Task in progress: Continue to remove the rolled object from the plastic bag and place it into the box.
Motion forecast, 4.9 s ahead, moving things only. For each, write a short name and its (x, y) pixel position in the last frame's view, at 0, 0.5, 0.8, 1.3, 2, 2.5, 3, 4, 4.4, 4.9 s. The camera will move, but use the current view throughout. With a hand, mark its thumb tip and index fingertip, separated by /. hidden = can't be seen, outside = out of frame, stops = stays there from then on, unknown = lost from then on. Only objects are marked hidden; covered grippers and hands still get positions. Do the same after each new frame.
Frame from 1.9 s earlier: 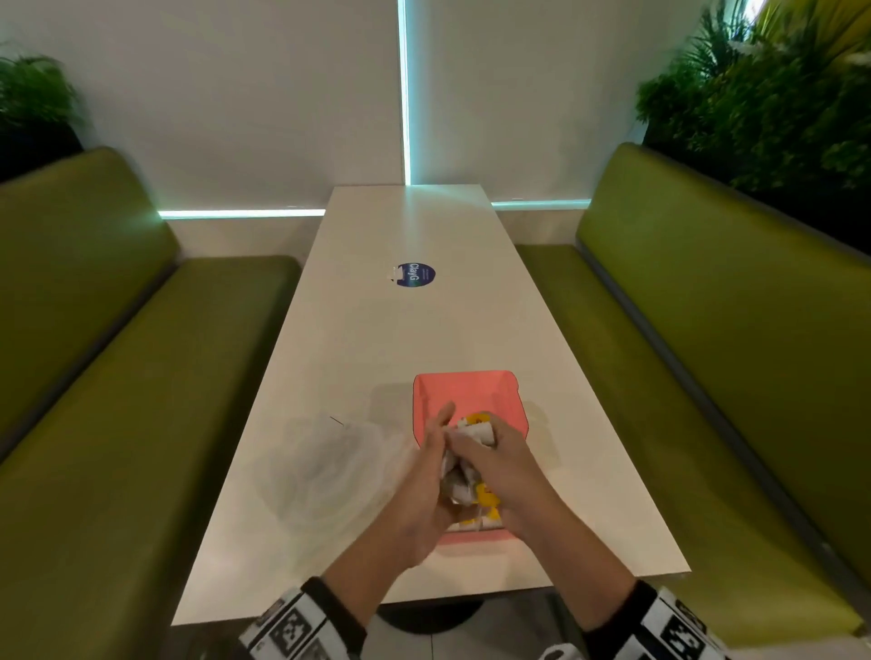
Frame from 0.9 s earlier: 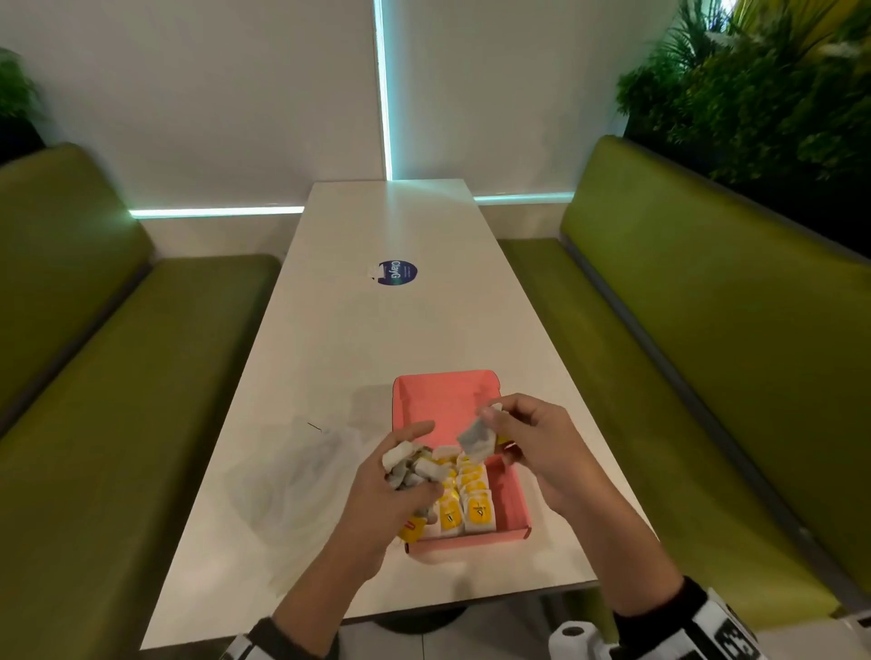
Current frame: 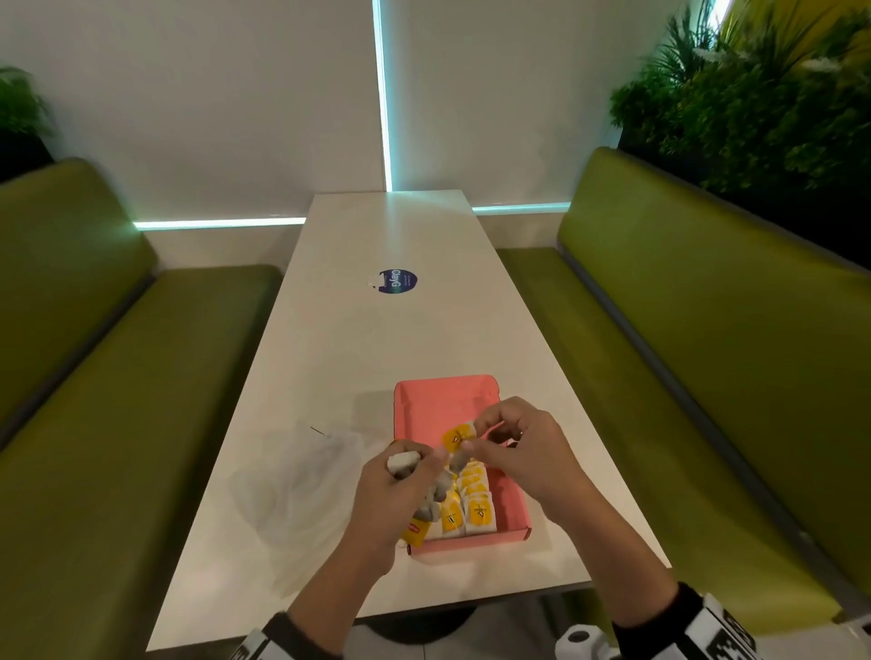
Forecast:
bunch of tea bags: (415, 482) (394, 491) (399, 500) (404, 491) (409, 493) (405, 487) (408, 475) (425, 496) (421, 499) (433, 527)
tea bag with yellow tag: (459, 444) (465, 466) (451, 484) (460, 432) (455, 465) (453, 458) (461, 449) (468, 455) (496, 441) (503, 467)
left hand: (443, 448)/(438, 464) (430, 464)/(424, 450) (436, 472)/(443, 454) (447, 481)/(436, 462) (458, 468)/(446, 464) (447, 464)/(443, 432) (448, 459)/(446, 452) (469, 478)/(463, 472) (459, 491)/(453, 480) (456, 535)/(452, 513)
right hand: (461, 444)/(475, 438) (470, 454)/(471, 450) (457, 473)/(456, 470) (472, 416)/(478, 417) (462, 477)/(455, 456) (474, 441)/(477, 450) (461, 464)/(466, 452) (478, 460)/(478, 454) (500, 438)/(505, 439) (508, 484)/(505, 475)

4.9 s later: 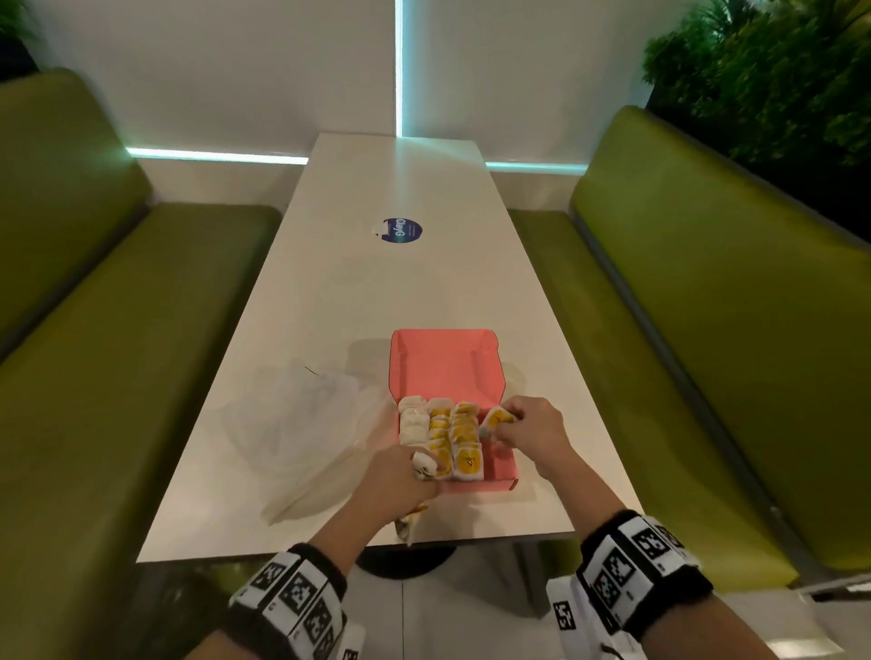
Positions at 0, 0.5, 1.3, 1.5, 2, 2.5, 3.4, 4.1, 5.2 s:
bunch of tea bags: (422, 471) (420, 471) (420, 471) (419, 470) (411, 462) (388, 382) (401, 419) (370, 389) (397, 411)
tea bag with yellow tag: hidden hidden hidden hidden hidden (427, 415) (446, 415) (483, 354) (439, 415)
left hand: (444, 480)/(441, 460) (442, 476)/(430, 462) (446, 478)/(435, 457) (444, 478)/(434, 461) (438, 462)/(438, 449) (418, 365)/(414, 359) (449, 416)/(442, 430) (397, 361)/(383, 318) (436, 402)/(427, 420)
right hand: (500, 436)/(497, 428) (498, 414)/(494, 418) (491, 411)/(499, 414) (488, 412)/(499, 416) (493, 416)/(498, 414) (414, 430)/(430, 411) (472, 402)/(435, 384) (484, 360)/(478, 356) (459, 402)/(461, 379)

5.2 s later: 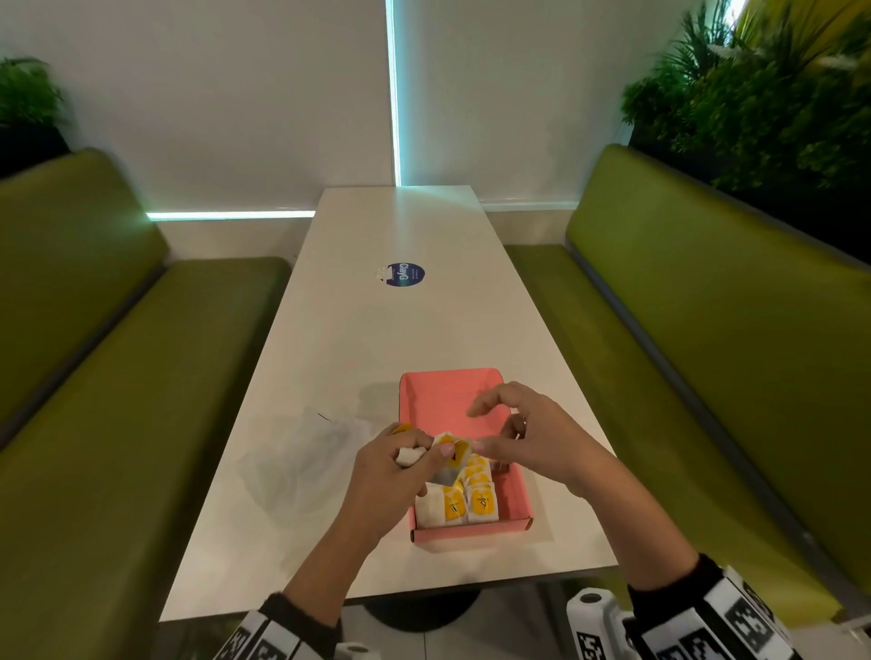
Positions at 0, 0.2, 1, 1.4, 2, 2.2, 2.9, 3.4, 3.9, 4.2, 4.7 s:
bunch of tea bags: (410, 453) (412, 453) (403, 449) (416, 458) (414, 457) (413, 457) (407, 448) (427, 459) (432, 521) (435, 526) (434, 527)
tea bag with yellow tag: (450, 455) (454, 454) (446, 432) (462, 439) (461, 438) (464, 437) (451, 437) (471, 452) (511, 471) (498, 460) (499, 460)
left hand: (447, 442)/(439, 461) (450, 442)/(442, 458) (444, 428)/(440, 425) (458, 441)/(457, 426) (455, 447)/(461, 436) (456, 448)/(462, 435) (443, 423)/(451, 439) (459, 438)/(462, 457) (453, 515)/(450, 503) stops
right hand: (469, 441)/(469, 419) (459, 452)/(462, 445) (461, 436)/(445, 441) (455, 445)/(449, 435) (461, 450)/(456, 433) (462, 450)/(451, 430) (450, 456)/(455, 443) (468, 433)/(480, 430) (506, 477)/(504, 469) (511, 449)/(508, 451) (513, 472)/(508, 450)

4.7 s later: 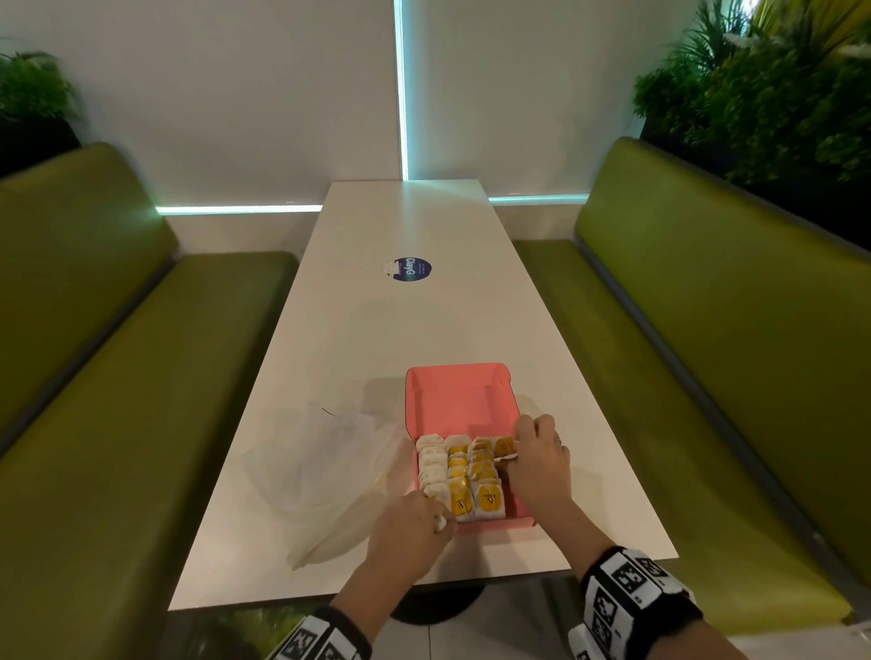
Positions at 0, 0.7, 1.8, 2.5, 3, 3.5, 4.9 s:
bunch of tea bags: (440, 523) (438, 523) (426, 475) (413, 472) (412, 462) (416, 468) (434, 479)
tea bag with yellow tag: hidden hidden hidden (463, 437) (513, 385) (473, 454) (466, 433)
left hand: (458, 508)/(456, 502) (458, 509)/(455, 501) (401, 419)/(454, 423) (431, 438)/(445, 448) (436, 435)/(445, 447) (428, 442)/(434, 410) (467, 466)/(456, 470)
right hand: (519, 468)/(514, 446) (512, 454)/(509, 452) (452, 456)/(453, 442) (478, 427)/(482, 429) (502, 391)/(510, 401) (469, 441)/(477, 444) (466, 431)/(478, 430)

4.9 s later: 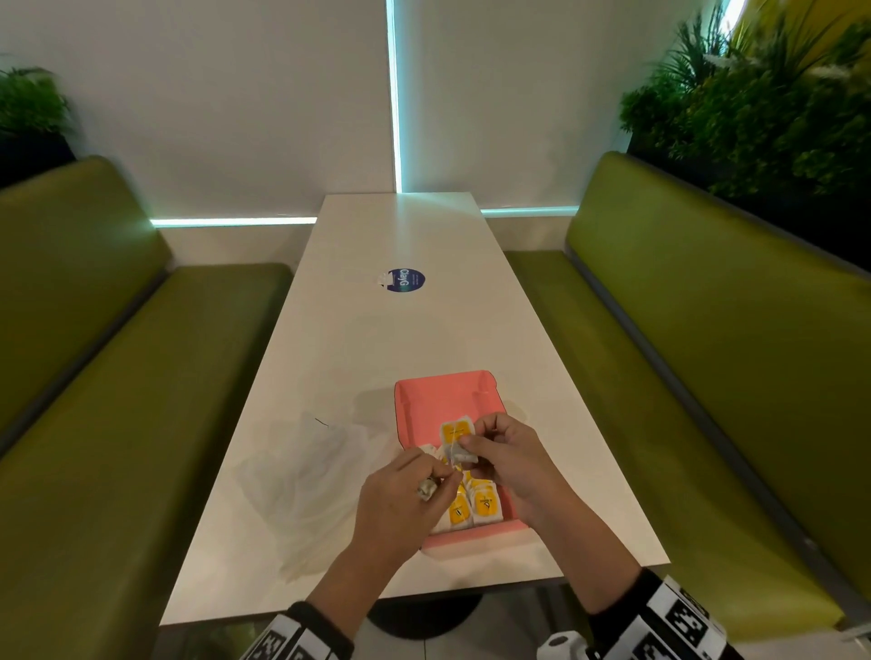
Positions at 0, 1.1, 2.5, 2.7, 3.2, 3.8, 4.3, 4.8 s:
tea bag with yellow tag: (459, 441) (472, 443) (507, 480) stops
left hand: (459, 473)/(449, 478) (465, 481)/(462, 461) (449, 525)/(446, 516) (450, 524)/(447, 514) (449, 524)/(447, 514) (450, 519)/(448, 506) (450, 512)/(449, 503) (404, 433)/(450, 444)
right hand: (459, 439)/(470, 437) (464, 434)/(471, 434) (500, 473)/(503, 471) (507, 485)/(506, 467) (511, 474)/(517, 446) (506, 489)/(510, 468) (503, 482)/(508, 483) (429, 493)/(433, 464)

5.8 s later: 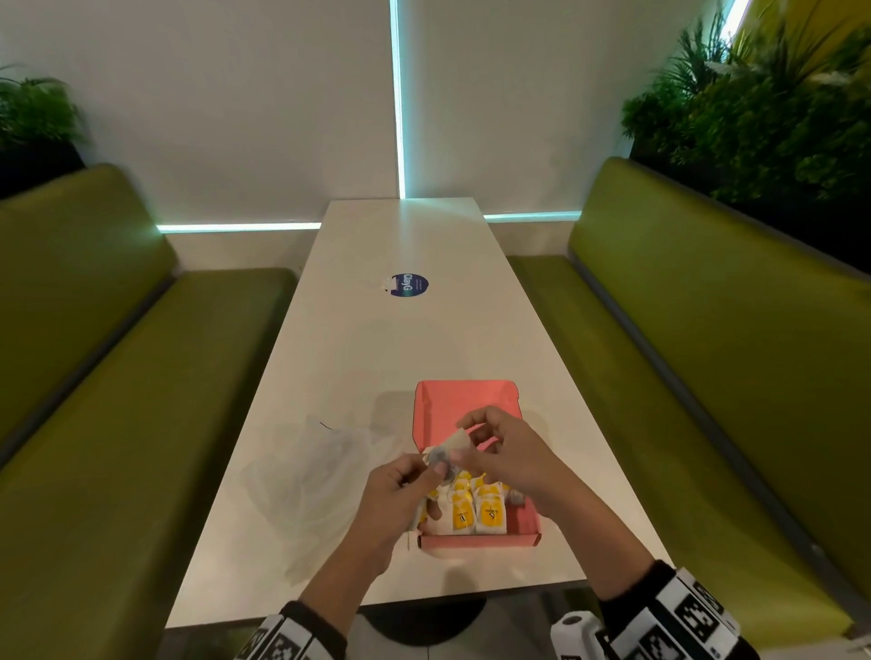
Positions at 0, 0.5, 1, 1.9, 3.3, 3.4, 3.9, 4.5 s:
bunch of tea bags: (419, 498) (419, 478) (420, 478) (421, 478) (405, 475) stops
tea bag with yellow tag: (448, 450) (461, 480) (455, 464) (444, 467) (445, 456) (445, 456) (436, 452) (456, 447)
left hand: (442, 462)/(446, 472) (445, 482)/(458, 463) (440, 455)/(444, 461) (464, 476)/(454, 432) (438, 457)/(439, 461) (439, 456)/(440, 458) (429, 449)/(434, 447) (441, 459)/(445, 437)
right hand: (449, 450)/(454, 426) (455, 452)/(457, 451) (459, 460)/(459, 443) (456, 481)/(462, 478) (461, 462)/(466, 450) (454, 472)/(466, 443) (454, 456)/(459, 478) (458, 454)/(447, 430)

